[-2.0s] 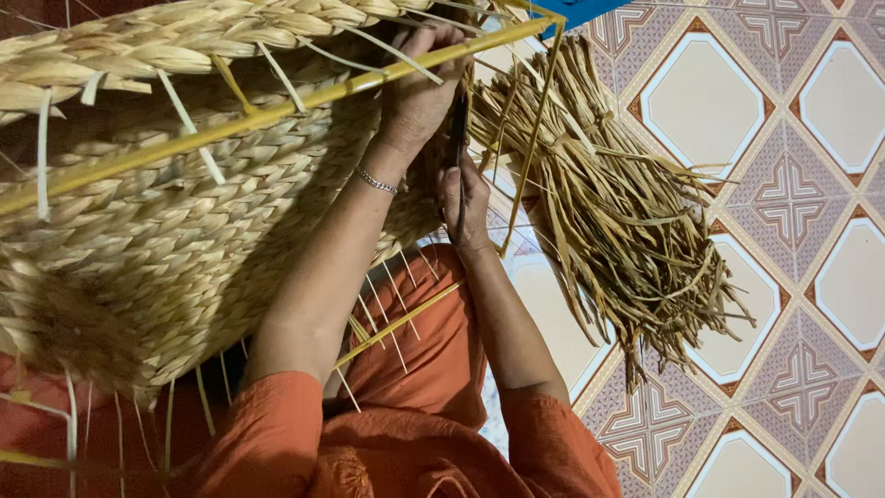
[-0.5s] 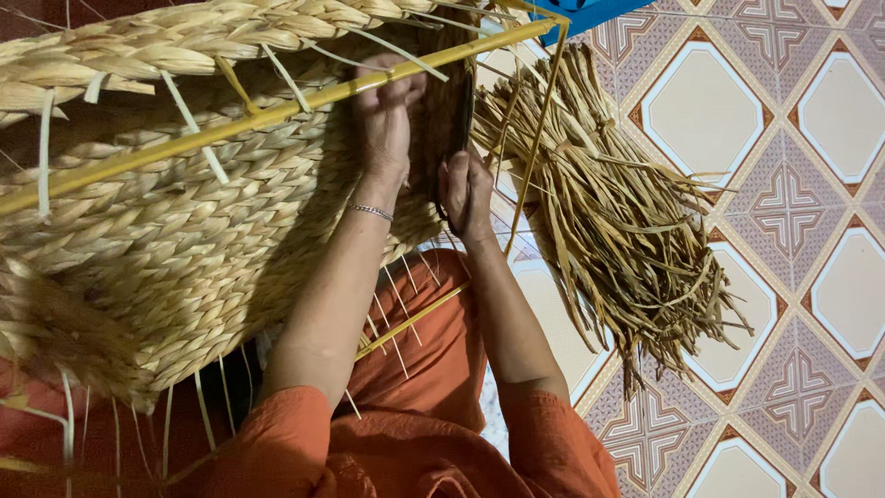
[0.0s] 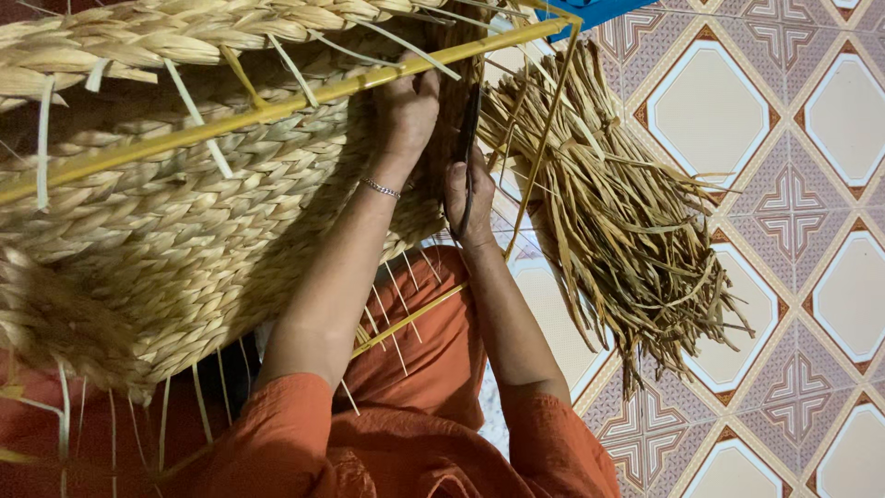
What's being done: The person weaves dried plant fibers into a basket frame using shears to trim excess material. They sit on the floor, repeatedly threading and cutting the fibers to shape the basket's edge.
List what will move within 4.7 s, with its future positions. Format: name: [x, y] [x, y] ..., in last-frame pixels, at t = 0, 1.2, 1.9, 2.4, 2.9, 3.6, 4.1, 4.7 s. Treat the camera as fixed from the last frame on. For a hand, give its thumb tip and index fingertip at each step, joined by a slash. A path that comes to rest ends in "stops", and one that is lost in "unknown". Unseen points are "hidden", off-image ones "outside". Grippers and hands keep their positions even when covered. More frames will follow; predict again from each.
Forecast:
woven basket with yellow metal frame: [214, 187] [234, 202] [205, 202] [277, 187] [228, 250] [232, 277] [245, 290] [283, 233]
black metal shears: [466, 155] [482, 164] [475, 162] [476, 163] [444, 174] [556, 236] [557, 191] hidden
long pale fiber strip: hidden hidden hidden outside [357, 444] hidden hidden outside
left hand: [432, 64]/[431, 57] [441, 51]/[447, 49] [449, 115]/[438, 102] [341, 358]/[328, 354] [90, 410]/outside [78, 363]/[23, 300] [143, 401]/[53, 333] [288, 360]/[226, 315]
right hand: [458, 162]/[458, 142] [473, 174]/[475, 153] [466, 163]/[465, 149] [465, 152]/[470, 138] [425, 164]/[442, 140] [560, 211]/[554, 194] [522, 189]/[543, 165] [615, 34]/[644, 16]

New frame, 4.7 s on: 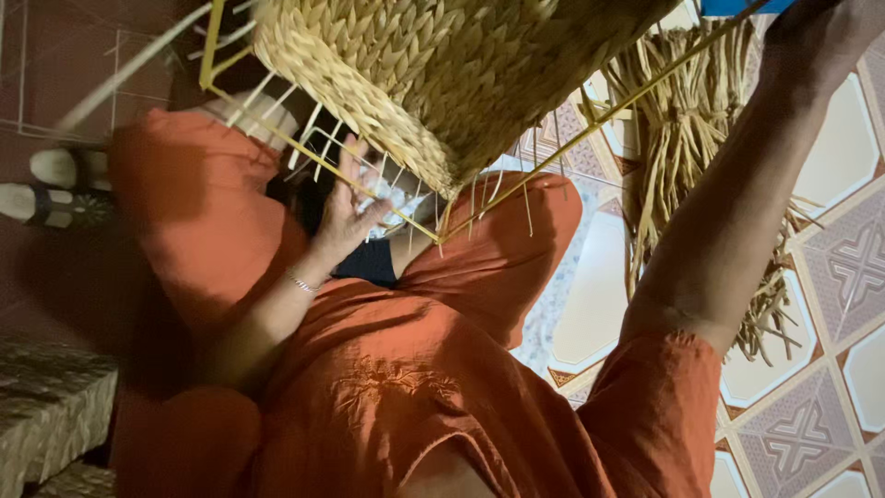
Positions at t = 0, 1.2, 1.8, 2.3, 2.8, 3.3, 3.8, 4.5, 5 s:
woven basket with yellow metal frame: [449, 62] [502, 7] outside outside outside outside outside outside outside
black metal shears: hidden hidden hidden outside outside outside outside [784, 107] [683, 192]
long pale fiber strip: [127, 69] [214, 241] [226, 56] outside outside outside outside hidden hidden
left hand: [388, 198]/[350, 137] [356, 176]/[349, 152] [306, 79]/[278, 14] [356, 46]/[354, 46] outside outside outside [482, 37]/[479, 40] unknown

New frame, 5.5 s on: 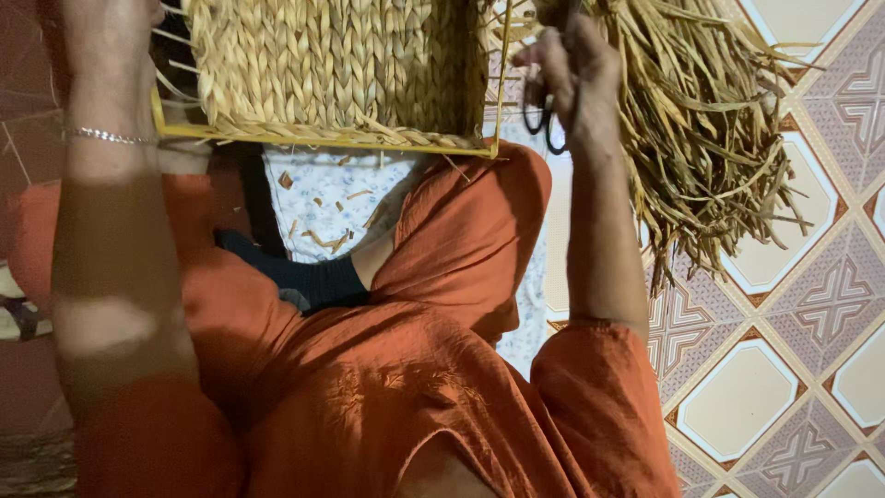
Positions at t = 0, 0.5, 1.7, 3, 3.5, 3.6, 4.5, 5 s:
woven basket with yellow metal frame: [323, 29] [332, 69] [303, 137] [330, 105] [328, 104] [328, 109] [331, 100] [330, 100]
black metal shears: [564, 62] [539, 79] [482, 158] [434, 207] [428, 181] [427, 184] [421, 177] [414, 190]
right hand: [545, 37]/[543, 27] [506, 87]/[516, 57] [473, 157]/[482, 144] [418, 232]/[436, 173] [423, 212]/[434, 178] [421, 211]/[433, 177] [420, 211]/[435, 171] [408, 213]/[425, 190]

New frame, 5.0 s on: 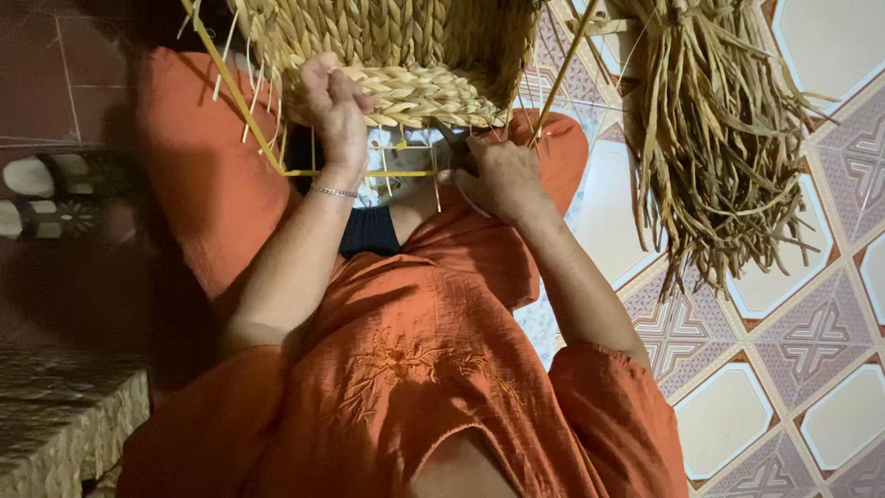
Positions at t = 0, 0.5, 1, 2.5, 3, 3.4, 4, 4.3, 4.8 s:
black metal shears: [463, 152] [459, 150] [458, 150] [426, 125] [447, 116] [445, 119] [435, 117] [447, 118] [448, 114]
left hand: [343, 73]/[343, 59] [346, 82]/[352, 77] [414, 103]/[412, 100] [390, 78]/[387, 81] [396, 86]/[399, 81] [397, 86]/[396, 94] [404, 79]/[403, 84] [364, 48]/[369, 56] [289, 23]/outside
right hand: [453, 173]/[473, 155] [454, 175]/[469, 148] [437, 187]/[472, 155] [423, 150]/[438, 125] [440, 138]/[462, 101] [438, 146]/[461, 112] [438, 140]/[451, 122] [446, 135]/[449, 110] [439, 136]/[460, 96]

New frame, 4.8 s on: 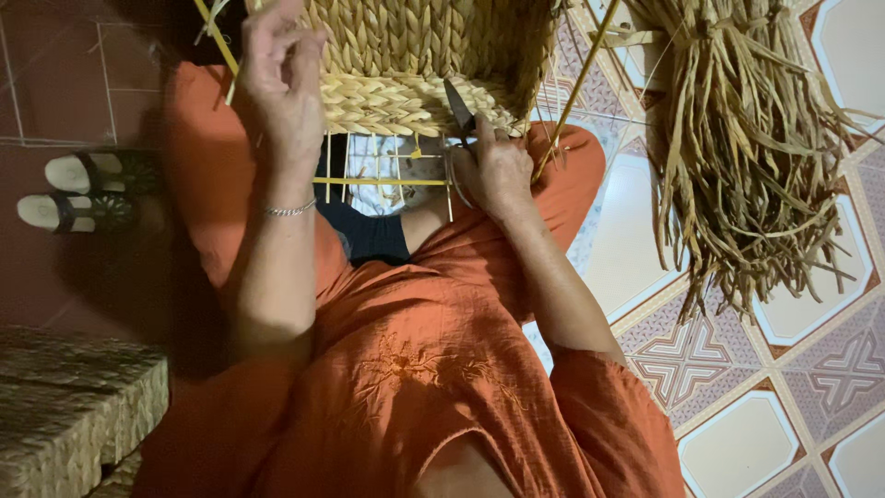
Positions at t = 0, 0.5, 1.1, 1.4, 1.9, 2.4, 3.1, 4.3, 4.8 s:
woven basket with yellow metal frame: [422, 53] [414, 52] [411, 48] [411, 51] [408, 46] [406, 41] [407, 44] [404, 35] [416, 38]
black metal shears: [467, 127] [465, 125] [418, 116] [406, 119] [396, 121] [393, 120] [498, 91] [492, 82] [488, 79]
left hand: [317, 43]/[302, 16] [357, 100]/[363, 107] [348, 98]/[354, 96] [350, 99]/[357, 97] [350, 101]/[353, 97] [348, 100]/[352, 97] [401, 97]/[390, 72] [383, 81]/[389, 94] [246, 50]/outside
right hand: [458, 149]/[480, 111] [459, 154]/[480, 111] [426, 139]/[427, 107] [408, 144]/[398, 105] [400, 144]/[395, 110] [395, 141]/[394, 111] [488, 68]/[487, 68] [480, 71]/[486, 66] [477, 75]/[487, 62]

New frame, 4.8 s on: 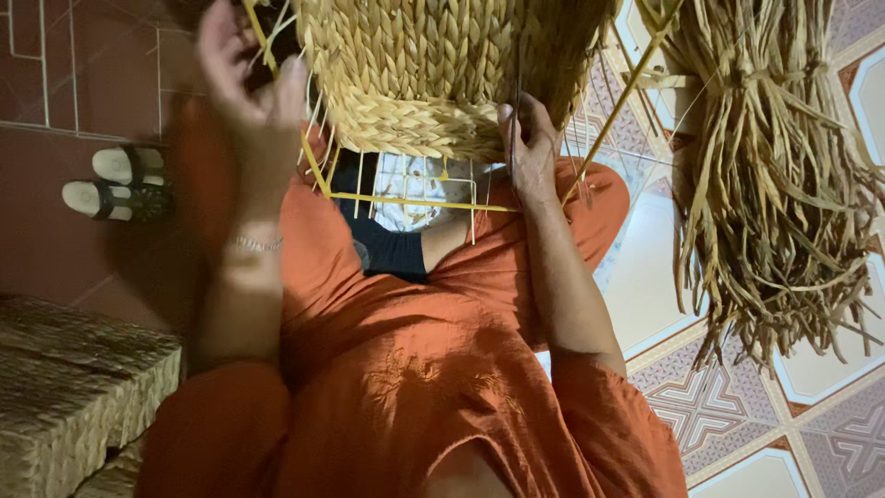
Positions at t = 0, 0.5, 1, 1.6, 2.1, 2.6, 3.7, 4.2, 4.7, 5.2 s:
woven basket with yellow metal frame: [449, 66] [449, 53] [455, 40] [457, 48] [455, 47] [456, 51] [454, 38] [456, 40] [452, 34] [452, 26]
black metal shears: [516, 111] [439, 87] [365, 111] [359, 123] [357, 123] [359, 123] [350, 115] [379, 98] [356, 112] [368, 106]
left hand: [284, 69]/[233, 19] [306, 86]/[299, 22] [278, 84]/[210, 14] [333, 90]/[325, 77] [334, 79]/[330, 52] [336, 82]/[334, 70] [337, 90]/[333, 69] [340, 85]/[336, 68] [305, 56]/[295, 18] [317, 82]/[287, 13]
right hand: [505, 107]/[517, 94] [431, 92]/[425, 88] [354, 103]/[354, 96] [344, 128]/[350, 119] [337, 134]/[351, 117] [339, 130]/[350, 118] [331, 119]/[346, 107] [362, 101]/[365, 102] [345, 120]/[347, 99] [349, 117]/[359, 90]

